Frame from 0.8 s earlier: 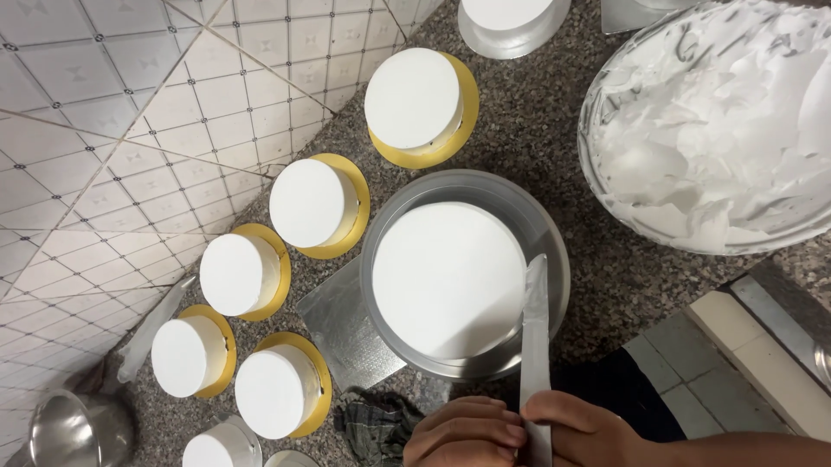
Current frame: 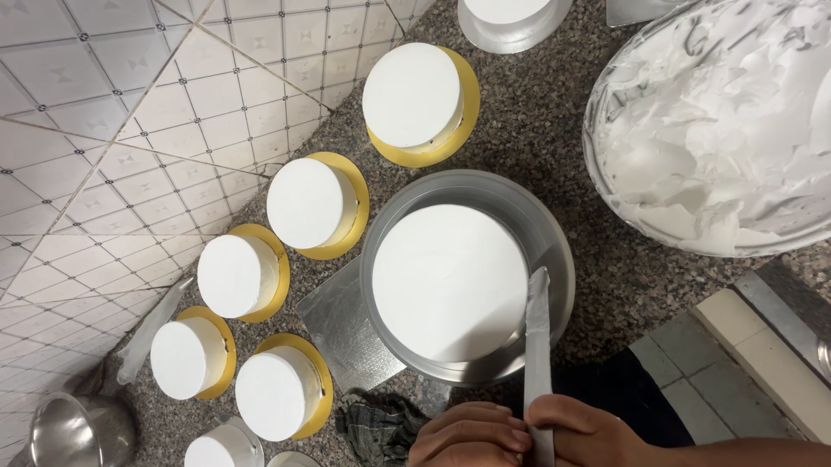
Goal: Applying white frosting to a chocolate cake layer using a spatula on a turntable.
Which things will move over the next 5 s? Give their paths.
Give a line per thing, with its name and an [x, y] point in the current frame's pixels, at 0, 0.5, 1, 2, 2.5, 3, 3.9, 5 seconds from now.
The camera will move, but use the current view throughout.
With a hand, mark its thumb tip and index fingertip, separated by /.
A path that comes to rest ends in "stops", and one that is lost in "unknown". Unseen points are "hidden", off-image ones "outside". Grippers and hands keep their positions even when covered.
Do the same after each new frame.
long metal icing spatula with black handle: [538, 383] [538, 381] [537, 386] [779, 291] [771, 340] outside [594, 349] [535, 381]
metal turntable with white frosted cake: [466, 278] [466, 278] [466, 278] [466, 278] [461, 266] [457, 258] [464, 271] [465, 284]
left hand: [515, 451]/[508, 450] [517, 449]/[509, 448] [519, 447]/[509, 447] [645, 437]/[639, 396] unknown
right hand: [545, 457]/[535, 442] [545, 457]/[535, 445] [546, 453]/[535, 443] [730, 307]/[798, 251] [757, 408]/[785, 356] outside [578, 424]/[568, 416] outside

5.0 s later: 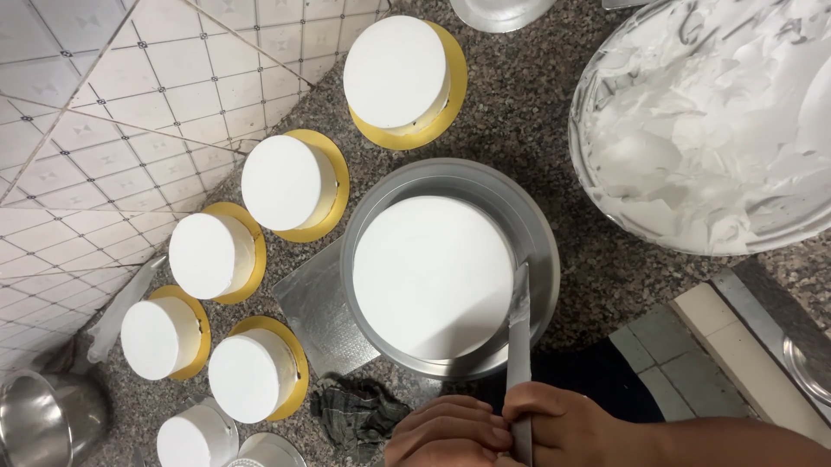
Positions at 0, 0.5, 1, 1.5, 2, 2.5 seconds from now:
long metal icing spatula with black handle: [518, 374] [517, 378] [524, 382] [642, 273] [757, 276] outside
left hand: [496, 448]/[489, 444] [493, 451]/[485, 453] [503, 455]/[492, 453] [578, 459]/[593, 403] [602, 426]/[607, 387] [374, 319]/[386, 300]
right hand: [507, 464]/[504, 461] outside/[507, 464] outside [608, 337]/[606, 316] [715, 310]/[774, 266] outside

